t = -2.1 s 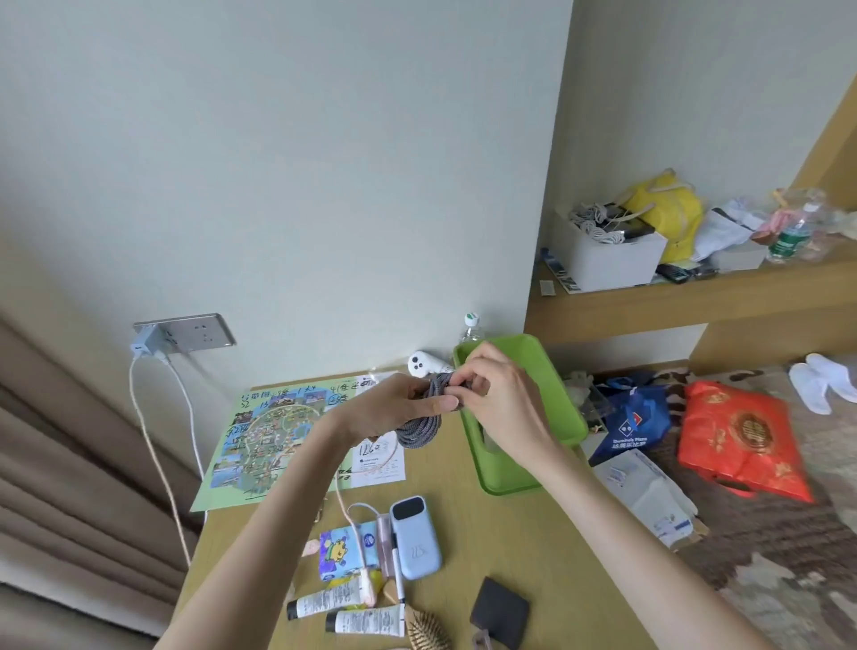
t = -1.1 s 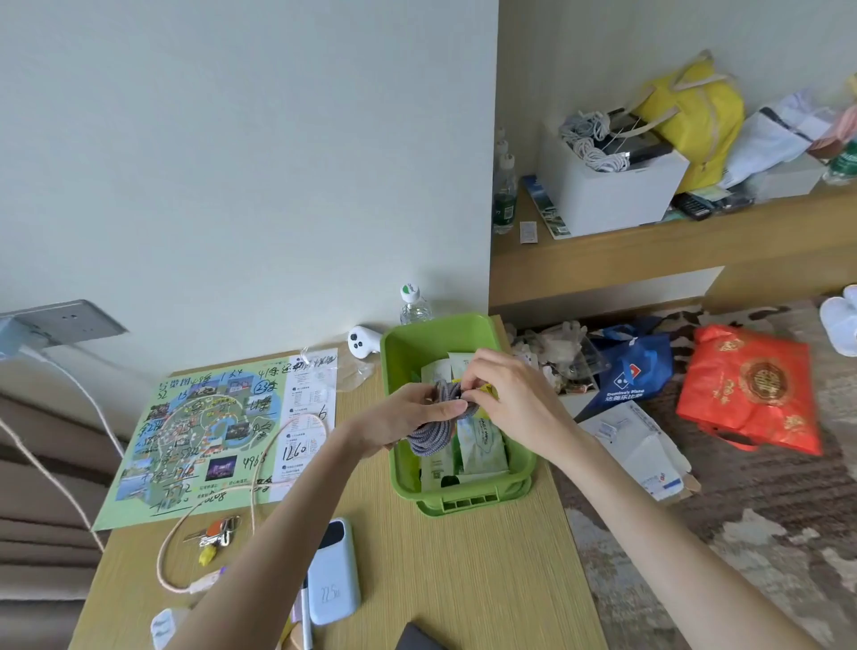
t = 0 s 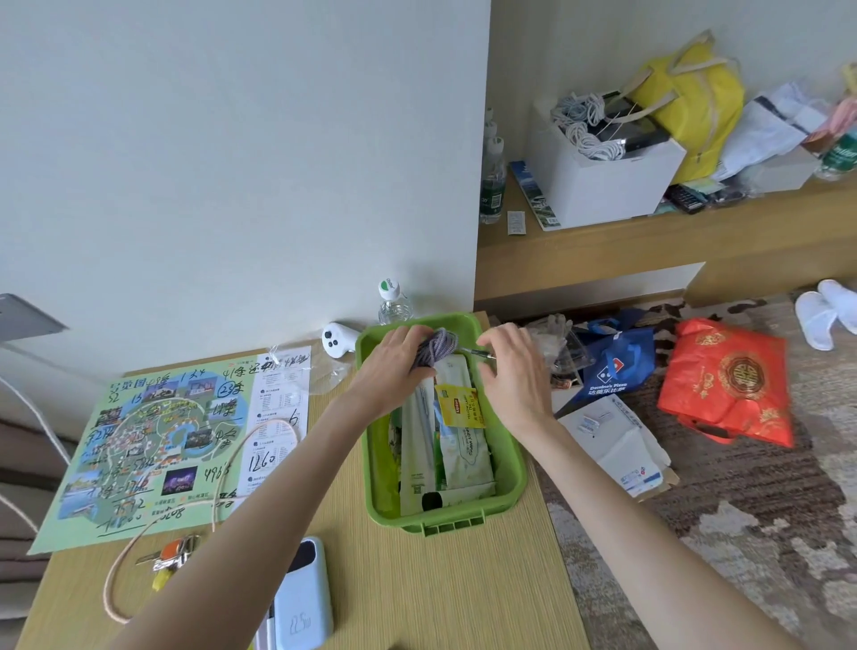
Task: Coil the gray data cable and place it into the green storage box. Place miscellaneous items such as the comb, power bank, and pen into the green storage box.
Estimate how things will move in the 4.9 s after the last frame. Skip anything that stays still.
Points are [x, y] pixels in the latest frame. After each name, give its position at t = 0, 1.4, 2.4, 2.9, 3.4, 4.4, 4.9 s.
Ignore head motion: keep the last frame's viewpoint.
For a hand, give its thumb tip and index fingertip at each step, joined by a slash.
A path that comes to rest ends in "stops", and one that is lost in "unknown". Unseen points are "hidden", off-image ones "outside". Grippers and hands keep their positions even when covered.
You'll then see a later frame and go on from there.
gray data cable: [437, 347] [427, 378] stops
wooden hairbrush: outside outside outside outside [297, 612] [322, 422] [427, 409]
brown hair claw clip: outside outside outside outside [408, 561] [438, 408] [463, 413]
black square case: outside outside outside outside [389, 596] [421, 472] [421, 472]
left hand: [435, 368]/[430, 332] [294, 634]/[281, 607] outside outside [335, 608]/[316, 588] [342, 411]/[322, 405] [433, 386]/[405, 391]
right hand: [485, 363]/[483, 347] outside outside outside [374, 639]/[405, 572] [422, 425]/[452, 409] [498, 426]/[495, 382]

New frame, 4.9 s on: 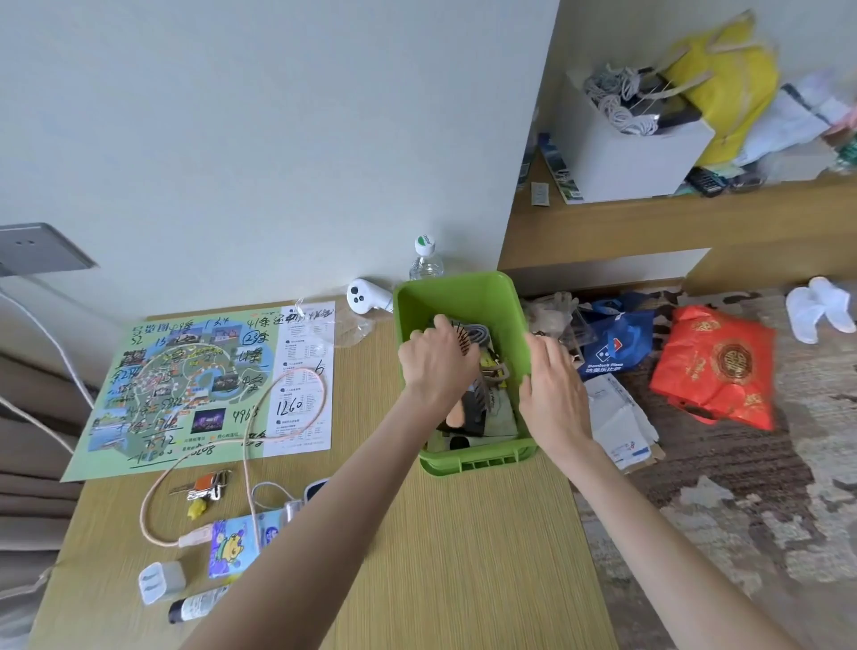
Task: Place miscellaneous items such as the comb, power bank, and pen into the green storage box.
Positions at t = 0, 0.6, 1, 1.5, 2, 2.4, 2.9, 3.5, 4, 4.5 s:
wooden hairbrush: [461, 359] [437, 374] stops
light blue power bank: [316, 492] [316, 492] [338, 504] [353, 471] [368, 518] [407, 532] [421, 538] [460, 397] [486, 361] [471, 336]
white pen with black cap: [299, 595] [299, 595] [299, 595] [299, 595] [299, 595] [299, 595] [298, 551] [298, 503] [306, 470] [314, 438]
pink lip gloss tube: [288, 542] [288, 542] [288, 542] [288, 542] [288, 542] [288, 542] [305, 530] hidden hidden hidden
left hand: [472, 335]/[444, 339] [337, 474]/[308, 473] [370, 512]/[318, 479] [381, 499]/[338, 434] [351, 549]/[338, 479] [303, 554]/[282, 527] [311, 580]/[301, 517] [301, 510]/[291, 508] [284, 524]/[283, 513] [313, 444]/[298, 448]
right hand: [531, 377]/[530, 336] [454, 438]/[443, 414] [432, 462]/[426, 449] [410, 486]/[405, 477] [366, 513]/[370, 496] [406, 499]/[397, 499] [403, 502]/[383, 510] [444, 359]/[429, 374] [457, 342]/[497, 336] [446, 322]/[491, 308]

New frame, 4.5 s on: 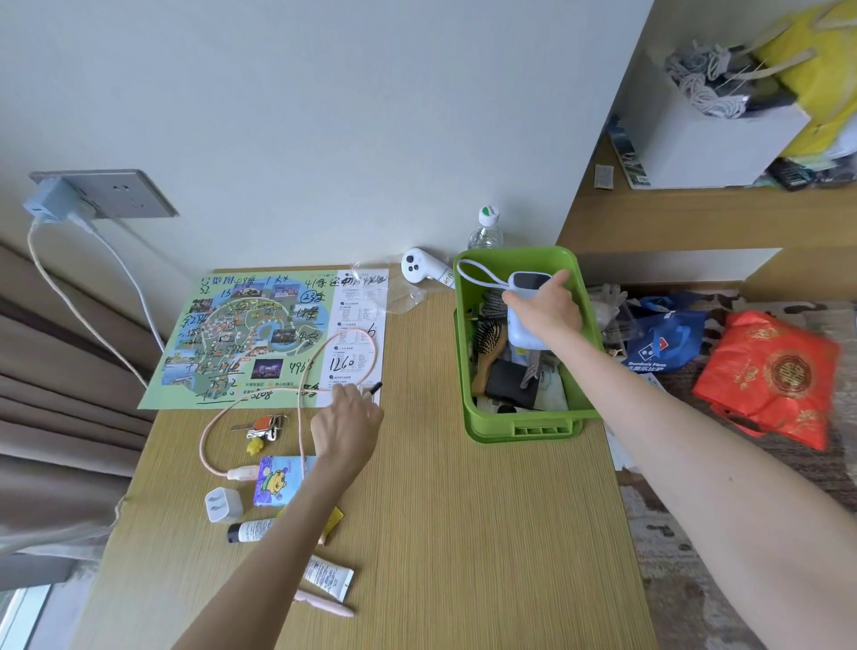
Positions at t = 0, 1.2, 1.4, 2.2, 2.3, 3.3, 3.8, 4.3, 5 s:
brown hair claw clip: [532, 366] [532, 366] [532, 366] [537, 353] [543, 349] stops
light blue power bank: [528, 310] [546, 382] [555, 384] [533, 388] stops
white pen with black cap: [372, 390] [429, 295] [444, 287] [494, 280] [515, 285] [520, 332] [522, 352] stops
pink lip gloss tube: hidden hidden hidden [487, 285] [506, 288] [518, 320] stops
white tube with black cap: [325, 575] [325, 575] [325, 575] [325, 575] [325, 575] [325, 575] [325, 575] [325, 575] [324, 544]
left hand: [368, 397]/[353, 400] [426, 307]/[416, 322] [443, 298]/[434, 312] [497, 289]/[484, 305] [513, 292]/[505, 313] [415, 342]/[431, 334] [236, 520]/[242, 491] [242, 547]/[249, 523] [243, 553]/[253, 534]
right hand: [506, 293]/[552, 283] [532, 391]/[553, 362] [571, 380]/[577, 369] [565, 351]/[551, 335] [585, 347]/[587, 313] [522, 392]/[517, 345] [308, 503]/[326, 493] [349, 492]/[358, 489] [319, 556]/[321, 546]

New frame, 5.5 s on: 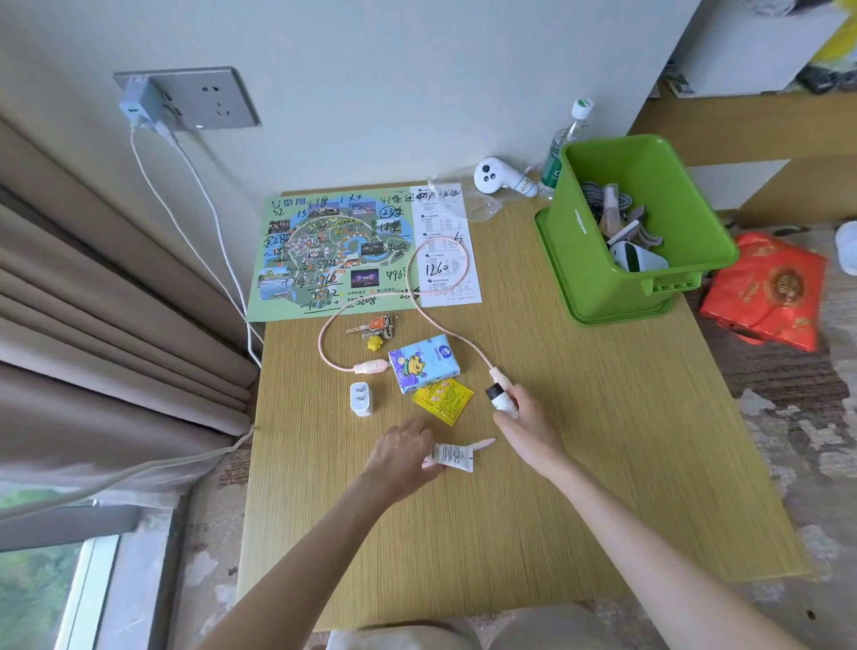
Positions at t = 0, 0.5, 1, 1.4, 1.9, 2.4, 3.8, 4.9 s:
white tube with black cap: [453, 457] [395, 388] [335, 366] [431, 319] [587, 170] [590, 154] [621, 226] [621, 226]
white tube with black cap: [503, 401] [477, 376] [451, 388] [525, 339] [717, 164] [627, 215] [659, 241] [659, 241]
pink pen: [462, 450] [419, 373] [357, 352] [446, 303] [589, 170] [581, 166] [591, 200] [591, 200]
yellow sachet: [443, 398] [443, 398] [441, 411] [507, 358] [688, 179] [629, 200] [619, 202] [619, 202]
blue cartoon tissue pack: [423, 362] [423, 362] [423, 362] [423, 362] [423, 362] [423, 362] [424, 352] [430, 339]
keys with yellow charm: [376, 330] [376, 330] [376, 330] [376, 330] [376, 330] [376, 330] [384, 328] [375, 296]
left hand: [446, 459]/[429, 443] [406, 401]/[395, 420] [353, 374]/[360, 400] [446, 330]/[445, 352] [599, 185]/[593, 204] [597, 170]/[587, 191] [395, 329]/[388, 306] [376, 290]/[369, 296]
right hand: [498, 415]/[496, 406] [468, 389]/[476, 390] [437, 417]/[458, 401] [510, 359]/[525, 357] [697, 167]/[712, 182] [647, 211]/[659, 193] [441, 354]/[436, 327] [435, 354]/[435, 319]

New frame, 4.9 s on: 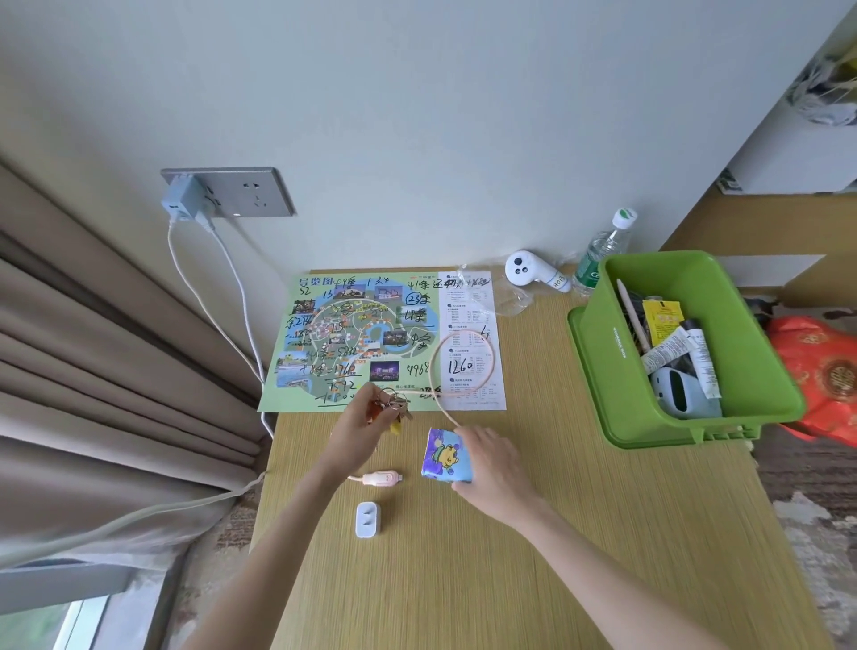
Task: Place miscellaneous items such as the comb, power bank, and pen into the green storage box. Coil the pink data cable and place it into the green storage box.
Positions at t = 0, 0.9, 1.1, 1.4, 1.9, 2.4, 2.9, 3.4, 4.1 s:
blue cartoon tissue pack: [449, 456] [696, 279] [683, 304] [693, 310] stops
keys with yellow charm: [392, 407] [605, 304] [632, 297] [664, 285] [647, 315] stops
white charger plug: [367, 519] [367, 519] [367, 519] [367, 519] [367, 519] [382, 508] [397, 497] [484, 402] [504, 381]
pink data cable: [433, 389] [433, 389] [433, 389] [433, 389] [433, 389] [433, 389] [439, 393] [466, 360] [497, 363]
left hand: [394, 408]/[387, 413] [627, 295]/[617, 301] [655, 291]/[637, 289] [682, 284]/[669, 271] [566, 362]/[574, 356] [407, 514]/[411, 482] [405, 507]/[401, 481] [502, 413]/[491, 388] [519, 394]/[508, 358]
right hand: [453, 476]/[455, 434] [690, 294]/[725, 274] [708, 310]/[720, 283] [732, 342]/[748, 300] [655, 383]/[646, 356] [555, 522]/[522, 507] [518, 500]/[514, 498] [529, 402]/[538, 388] [544, 392]/[555, 373]

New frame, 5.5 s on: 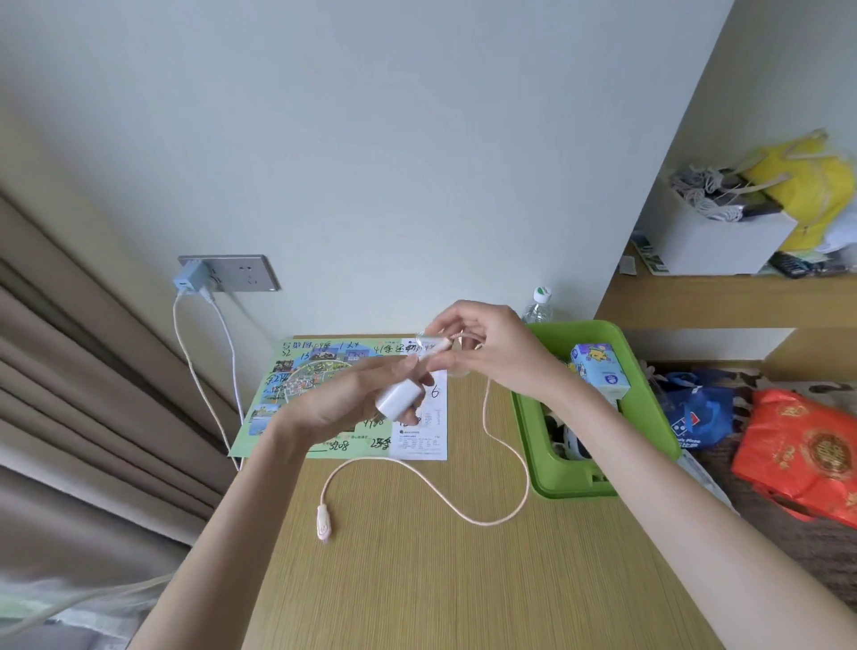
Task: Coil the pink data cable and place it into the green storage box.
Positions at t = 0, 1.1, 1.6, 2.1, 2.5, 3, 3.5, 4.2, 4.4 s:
white charger plug: [399, 398] [216, 348] [107, 233] [74, 275] [89, 319] [18, 295] [79, 269] [139, 288] [130, 274]
pink data cable: [487, 422] [455, 391] [353, 281] [329, 305] [351, 245] [365, 211] [343, 161] [376, 217] [355, 204]
left hand: [418, 361]/[431, 390] [351, 290]/[348, 315] [210, 190]/[212, 195] [197, 227]/[222, 234] [279, 257]/[288, 283] [259, 226]/[268, 249] [246, 209]/[269, 222] [305, 217]/[326, 251] [283, 202]/[294, 228]
right hand: [425, 365]/[429, 336] [346, 306]/[339, 340] [322, 323]/[331, 350] [353, 292]/[341, 303] [317, 174]/[307, 211] [391, 181]/[403, 231] [366, 243]/[351, 268] [294, 240]/[303, 257] [287, 256]/[303, 271]

